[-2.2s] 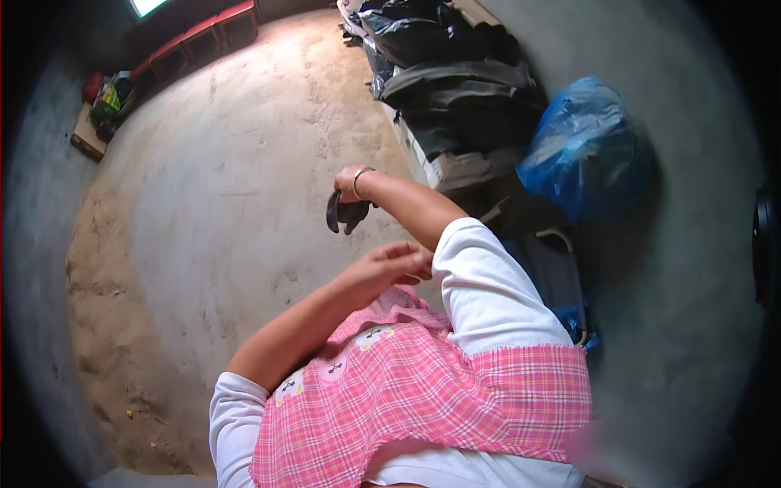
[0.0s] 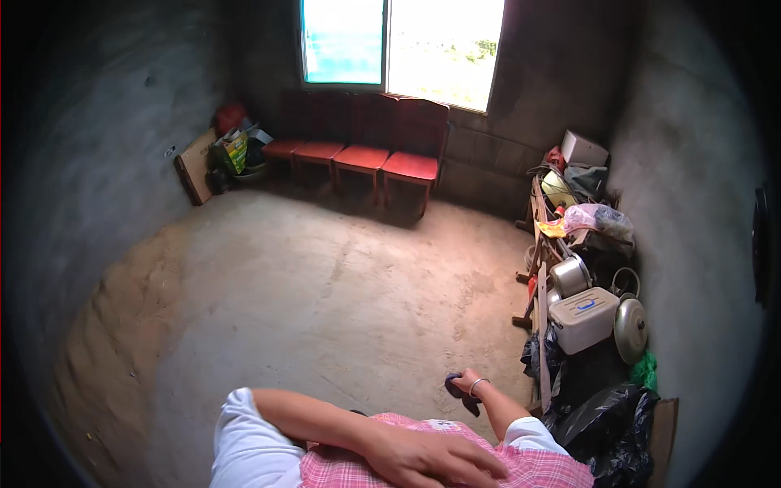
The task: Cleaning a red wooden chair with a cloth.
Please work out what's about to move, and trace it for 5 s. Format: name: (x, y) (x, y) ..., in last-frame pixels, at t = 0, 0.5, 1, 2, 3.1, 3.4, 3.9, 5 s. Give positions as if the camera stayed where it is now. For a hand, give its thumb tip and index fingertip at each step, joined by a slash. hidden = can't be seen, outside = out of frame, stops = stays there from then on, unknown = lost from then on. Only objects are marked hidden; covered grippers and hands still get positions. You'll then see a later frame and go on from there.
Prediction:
dark blue cloth: (460, 392) (484, 342) (428, 218) (375, 190) (419, 129) (412, 137) (401, 145) (402, 121)
red wooden chair: (412, 159) (412, 159) (412, 159) (412, 159) (412, 159) (409, 163) (407, 169) (386, 163)
left hand: (461, 450)/(489, 421) (327, 340)/(323, 341) (428, 231)/(437, 236) (366, 183)/(371, 188) (426, 131)/(421, 129) (409, 132)/(405, 136) (397, 140)/(394, 145) (402, 117)/(399, 120)
right hand: (451, 385)/(456, 385) (493, 323)/(491, 325) (427, 245)/(421, 236) (475, 215)/(474, 217) (448, 124)/(447, 124) (441, 121)/(442, 118) (438, 123)/(439, 123) (424, 122)/(414, 121)

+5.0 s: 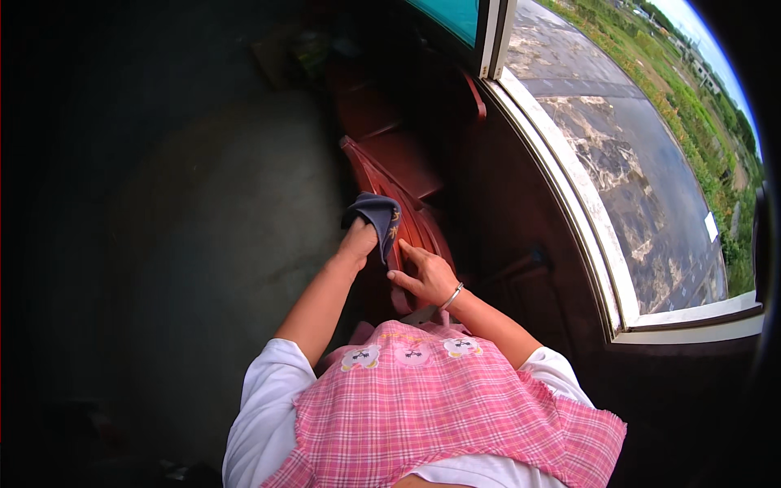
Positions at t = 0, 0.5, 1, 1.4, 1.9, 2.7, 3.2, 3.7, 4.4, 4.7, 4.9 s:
dark blue cloth: (378, 216) (297, 275) (286, 312) (281, 295) (298, 314) (288, 339) (292, 310) (330, 251) (336, 254) (312, 280) (303, 305)
red wooden chair: (400, 220) (374, 267) (346, 294) (341, 288) (353, 297) (340, 308) (344, 310) (347, 304) (341, 310) stops
left hand: (383, 209)/(385, 204) (304, 264)/(302, 265) (285, 300)/(282, 301) (284, 288)/(287, 290) (322, 312)/(322, 295) (271, 348)/(261, 340) (262, 330)/(256, 321) (280, 333)/(266, 325) (269, 329)/(259, 323) (268, 334)/(251, 318) (270, 340)/(248, 316)
right hand: (392, 276)/(404, 240) (350, 348)/(351, 322) (388, 352)/(384, 336) (374, 333)/(369, 313) (276, 321)/(274, 295) (274, 314)/(284, 304) (298, 325)/(293, 297) (313, 244)/(319, 239) (309, 226)/(320, 228) (265, 334)/(268, 325) (285, 294)/(295, 277)

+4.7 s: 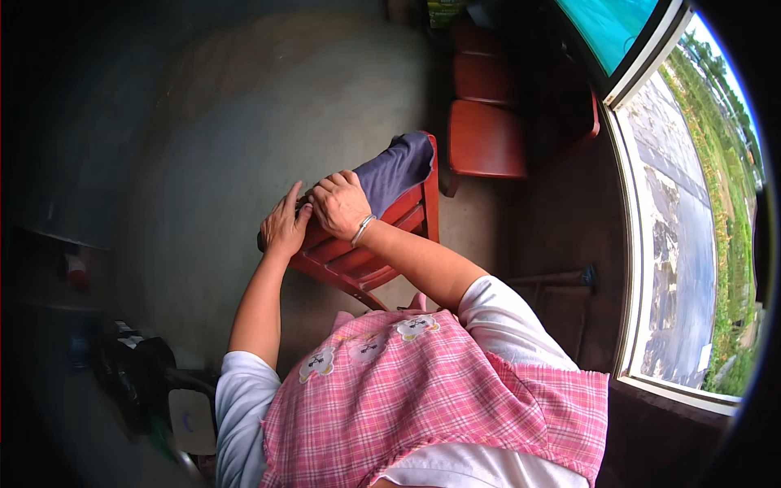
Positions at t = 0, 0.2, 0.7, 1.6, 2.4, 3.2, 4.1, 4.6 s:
dark blue cloth: (390, 172) (365, 193) (367, 185) (311, 217) (289, 198) (276, 218) (269, 204) (295, 242)
red wooden chair: (372, 229) (365, 233) (361, 231) (372, 230) (363, 220) (352, 212) (354, 216) (344, 217)
left hand: (314, 205)/(299, 185) (316, 210)/(299, 180) (310, 203)/(290, 165) (300, 211)/(284, 208) (309, 180)/(296, 183) (276, 198)/(276, 197) (280, 193)/(273, 186) (291, 226)/(291, 225)
right hand: (312, 203)/(318, 196) (355, 173)/(370, 164) (309, 239)/(298, 217) (388, 132)/(395, 128) (356, 136)/(364, 137) (348, 123)/(358, 133) (352, 122)/(362, 126) (347, 129)/(355, 132)

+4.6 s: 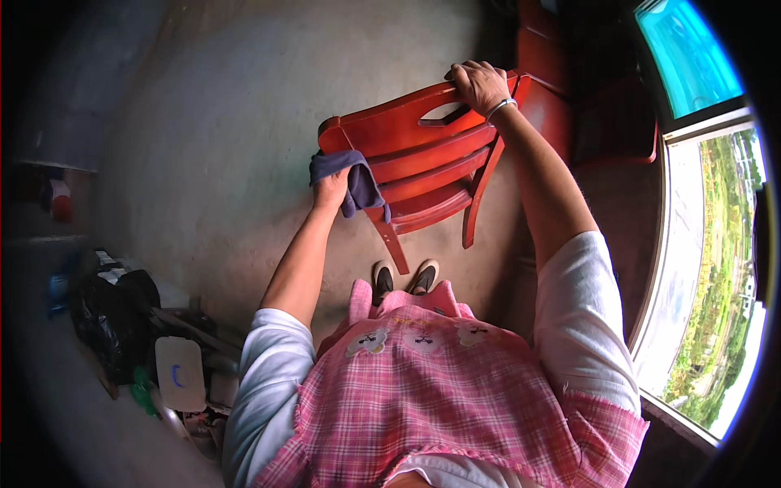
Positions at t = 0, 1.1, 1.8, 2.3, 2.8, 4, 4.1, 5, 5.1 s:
dark blue cloth: (350, 178) (376, 138) (572, 85) (476, 150) (470, 122) (476, 136) (454, 146) (440, 124) (436, 122)
red wooden chair: (421, 165) (447, 160) (440, 158) (442, 154) (440, 154) stops
left hand: (350, 160)/(348, 158) (375, 128)/(352, 93) (382, 96)/(363, 86) (413, 100)/(383, 94) (411, 100)/(386, 92) (410, 91)/(389, 90) stops
right hand: (455, 73)/(454, 78) (392, 121)/(388, 101) (600, 83)/(593, 74) (483, 117)/(492, 111) (448, 122)/(460, 93) (442, 147)/(451, 121) (402, 162)/(399, 139) (443, 133)/(446, 117) (433, 133)/(436, 125)

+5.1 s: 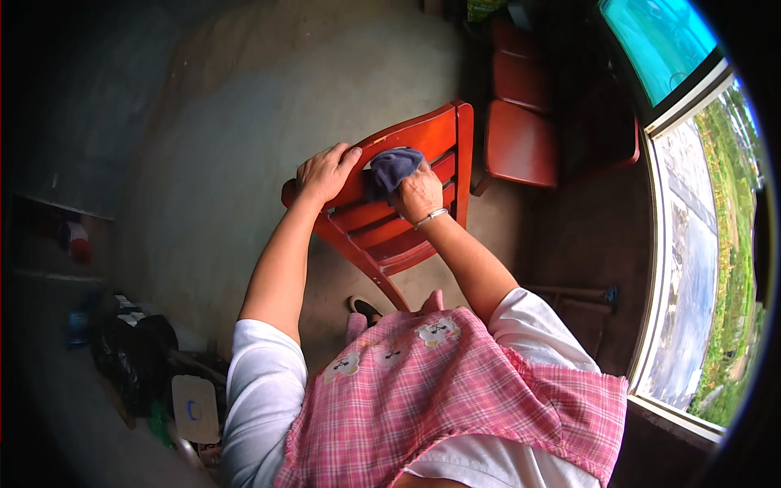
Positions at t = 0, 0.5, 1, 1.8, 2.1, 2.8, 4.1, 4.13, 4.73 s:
dark blue cloth: (393, 172) (377, 180) (448, 173) (378, 207) (360, 224) (367, 218) (340, 228) (349, 233) (370, 262)
left hand: (357, 151)/(347, 148) (360, 153)/(348, 149) (359, 156)/(348, 155) (365, 160)/(352, 156) (366, 160)/(352, 157) (365, 165)/(348, 161) (342, 152)/(329, 167) (342, 154)/(328, 169) (325, 183)/(319, 194)
right hand: (392, 184)/(394, 174) (395, 162)/(399, 156) (458, 148)/(460, 141) (381, 186)/(379, 180) (371, 193)/(372, 189) (385, 203)/(391, 190) (329, 243)/(330, 222) (339, 248)/(340, 231) (358, 277)/(365, 257)

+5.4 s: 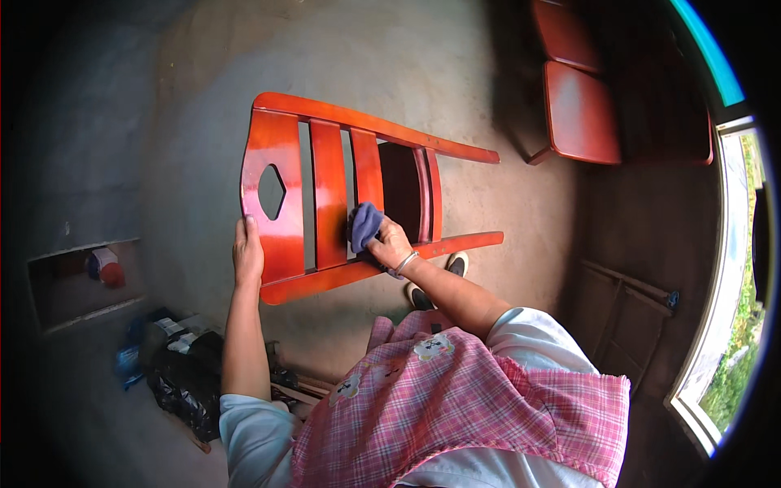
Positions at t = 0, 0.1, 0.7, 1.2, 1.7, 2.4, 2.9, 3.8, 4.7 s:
dark blue cloth: (365, 227) (344, 205) (335, 129) (387, 139) (409, 150) (435, 162) (431, 155) (419, 188) (400, 143)
red wooden chair: (354, 198) (352, 199) (351, 196) (338, 208) (342, 208) (357, 187) (356, 185) (355, 193) (351, 194)
left hand: (245, 216)/(252, 218) (239, 206)/(246, 207) (232, 214)/(243, 217) (206, 235)/(212, 234) (203, 234)/(213, 232) (232, 228)/(238, 225) (227, 237)/(232, 231) (229, 229)/(242, 223) (225, 229)/(236, 223)
right hand: (365, 238)/(363, 218) (347, 222)/(343, 196) (325, 148)/(328, 133) (392, 152)/(392, 132) (421, 164)/(423, 154) (395, 164)/(389, 152) (389, 158)/(387, 145) (441, 188)/(432, 181) (401, 142)/(405, 110)

